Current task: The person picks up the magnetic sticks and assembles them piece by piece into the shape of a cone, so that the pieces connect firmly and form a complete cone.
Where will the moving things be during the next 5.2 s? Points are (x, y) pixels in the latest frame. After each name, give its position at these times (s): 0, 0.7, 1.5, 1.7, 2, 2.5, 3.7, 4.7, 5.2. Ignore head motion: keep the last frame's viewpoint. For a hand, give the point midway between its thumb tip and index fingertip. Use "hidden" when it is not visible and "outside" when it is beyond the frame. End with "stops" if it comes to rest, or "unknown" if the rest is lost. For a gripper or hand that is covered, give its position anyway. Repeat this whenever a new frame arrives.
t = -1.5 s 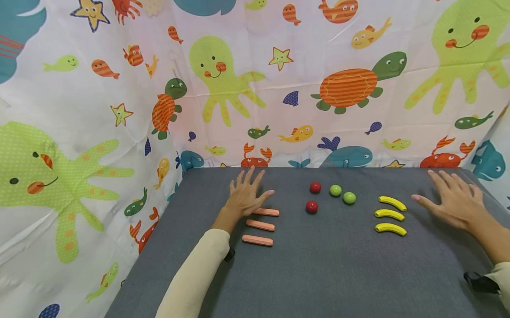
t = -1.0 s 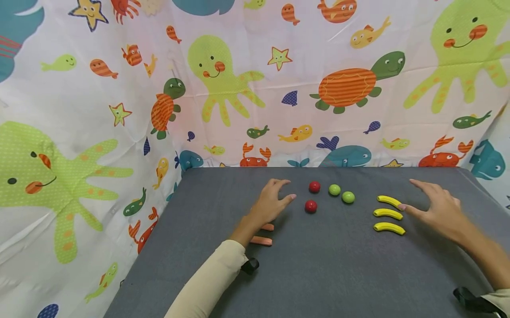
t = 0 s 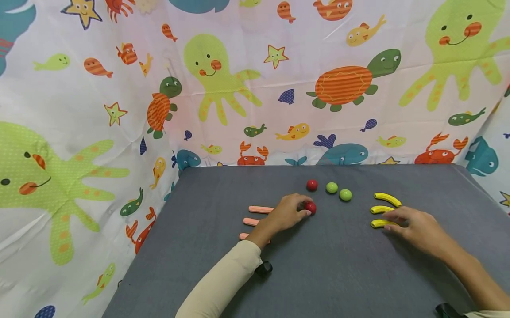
red magnetic ball: (311, 208) (312, 210) (320, 221) (322, 223) (325, 228) (325, 232) (327, 237) stops
curved yellow magnetic stick: (385, 223) (385, 224) (370, 226) (366, 227) (355, 228) (351, 233) (346, 244) (340, 254) (326, 253)
left hand: (313, 206) (316, 208) (325, 220) (326, 223) (327, 225) (328, 229) (328, 234) (322, 237) (324, 253)
right hand: (382, 224) (381, 226) (365, 226) (360, 227) (351, 228) (348, 234) (342, 243) (326, 232) (326, 232)

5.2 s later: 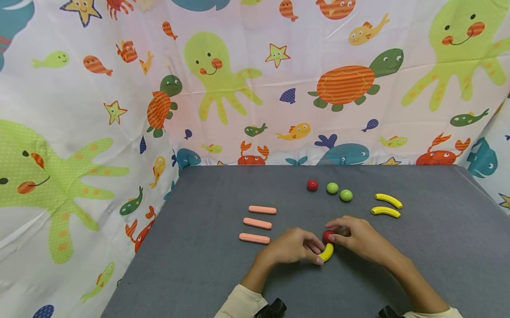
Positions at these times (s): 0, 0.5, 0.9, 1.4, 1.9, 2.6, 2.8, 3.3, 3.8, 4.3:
red magnetic ball: (328, 236) (332, 238) (334, 239) (333, 242) (332, 243) (332, 243) (332, 243) (332, 243) (333, 245) (333, 247)
curved yellow magnetic stick: (327, 254) (322, 253) (319, 248) stops
curved yellow magnetic stick: (386, 210) (386, 210) (386, 210) (386, 210) (386, 210) (386, 210) (385, 213) (383, 227) (377, 228) (362, 231)
left hand: (325, 254) (319, 251) (316, 238) (326, 238) (326, 242) stops
right hand: (327, 233) (330, 236) (334, 239) (335, 233) (360, 215) (379, 212) (381, 214) (376, 222) (371, 223) (357, 223)

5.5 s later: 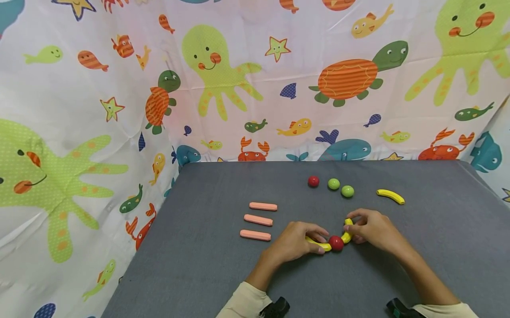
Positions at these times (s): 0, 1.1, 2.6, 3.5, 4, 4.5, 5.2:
red magnetic ball: (336, 243) (351, 246) (359, 247) stops
curved yellow magnetic stick: (319, 245) (344, 262) (359, 268) stops
left hand: (327, 241) (336, 264) (321, 214) (315, 175) (317, 181) (318, 183) (323, 187)

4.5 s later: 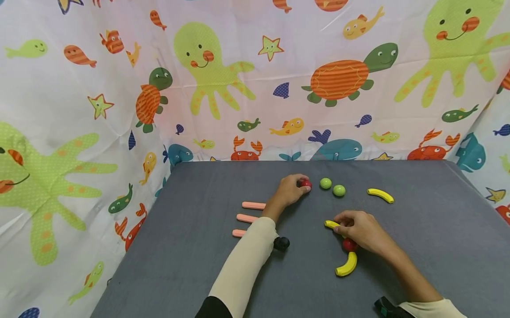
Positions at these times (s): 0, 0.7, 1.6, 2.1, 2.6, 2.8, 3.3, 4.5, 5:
red magnetic ball: (350, 245) (349, 245) (350, 244) (348, 244) (345, 246) (345, 246) (346, 246) (344, 249) (338, 253)
red magnetic ball: (306, 185) (311, 188) (311, 213) (311, 218) (314, 222) (314, 223) (315, 225) (316, 223) (332, 220)
curved yellow magnetic stick: (349, 266) (349, 266) (350, 265) (346, 265) (344, 267) (344, 267) (344, 268) (339, 269) (321, 261)
curved yellow magnetic stick: (338, 227) (337, 227) (337, 225) (336, 224) (333, 227) (333, 227) (334, 228) (337, 234) (344, 236)
left hand: (310, 182) (315, 186) (315, 210) (315, 217) (316, 220) (317, 221) (317, 222) (331, 269) (313, 251)
right hand: (334, 225) (334, 226) (333, 225) (332, 224) (329, 225) (328, 226) (329, 226) (315, 221) (328, 219)

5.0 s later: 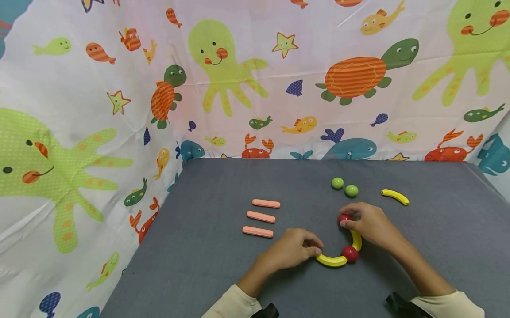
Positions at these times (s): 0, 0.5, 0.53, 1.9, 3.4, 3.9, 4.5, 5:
red magnetic ball: (350, 254) (339, 255) (338, 255) (305, 230) stops
red magnetic ball: (344, 220) (351, 226) (351, 226) (341, 237) stops
curved yellow magnetic stick: (331, 261) (320, 253) (319, 253) (299, 216) stops
curved yellow magnetic stick: (356, 237) (355, 245) (355, 245) (322, 243) hidden hidden hidden hidden
curved yellow magnetic stick: (396, 195) (396, 195) (396, 195) (396, 195) (396, 195) (395, 194) (395, 197) (395, 207)
left hand: (323, 250) (315, 241) (315, 240) (305, 206) (346, 234) stops
right hand: (340, 219) (345, 223) (346, 224) (340, 238) (377, 186) (388, 188) (390, 196) (396, 203)

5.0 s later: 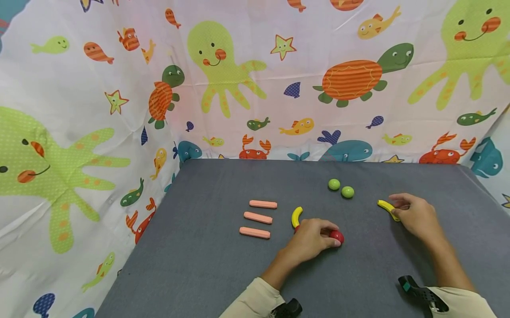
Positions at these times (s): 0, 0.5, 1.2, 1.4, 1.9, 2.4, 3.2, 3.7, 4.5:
red magnetic ball: (298, 230) (298, 230) (298, 230) (298, 230) (299, 230) (300, 230) (304, 232) (307, 233) (315, 239)
red magnetic ball: (336, 237) (336, 237) (337, 237) (336, 237) (337, 238) (339, 239) (339, 239) (344, 241) (352, 245)
curved yellow magnetic stick: (296, 216) (296, 216) (295, 216) (295, 216) (296, 217) (298, 216) (299, 216) (302, 217) (313, 222)
curved yellow magnetic stick: hidden hidden hidden hidden hidden hidden (321, 245) (325, 246) (334, 252)
curved yellow magnetic stick: (390, 208) (389, 213) (371, 216) (360, 220) (350, 224) stops
left hand: (341, 236) (341, 235) (341, 235) (341, 235) (341, 237) (342, 234) (305, 210) (307, 216) (317, 221)
right hand: (391, 204) (388, 210) (368, 212) (358, 215) (347, 219) (348, 218) (346, 219) (346, 221) (348, 224)

